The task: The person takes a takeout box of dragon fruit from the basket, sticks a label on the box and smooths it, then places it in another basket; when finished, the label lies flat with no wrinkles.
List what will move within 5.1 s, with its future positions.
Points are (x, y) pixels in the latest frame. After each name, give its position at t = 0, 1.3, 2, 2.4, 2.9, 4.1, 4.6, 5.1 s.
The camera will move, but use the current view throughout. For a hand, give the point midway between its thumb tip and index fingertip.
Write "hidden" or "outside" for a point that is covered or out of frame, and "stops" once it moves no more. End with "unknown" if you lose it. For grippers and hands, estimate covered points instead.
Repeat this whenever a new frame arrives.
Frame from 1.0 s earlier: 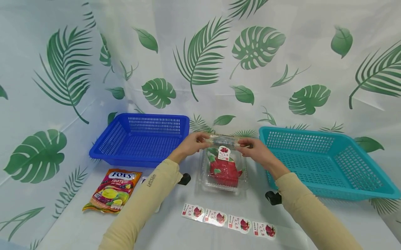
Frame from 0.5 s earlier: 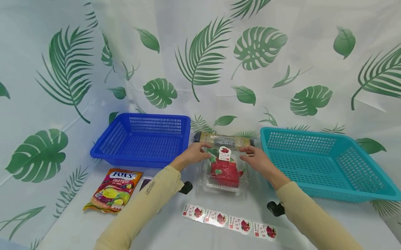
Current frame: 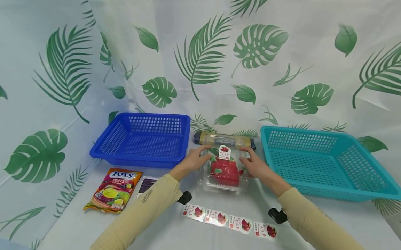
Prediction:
clear takeout box of dragon fruit with label: (224, 167) (223, 167) (229, 147) (247, 139) (273, 122) (305, 158) (300, 160) (299, 160)
left hand: (218, 150) (219, 155) (223, 139) (229, 137) (264, 167) (282, 159) stops
right hand: (246, 153) (246, 159) (255, 142) (276, 131) (303, 120) (336, 151) (330, 154) (328, 156)

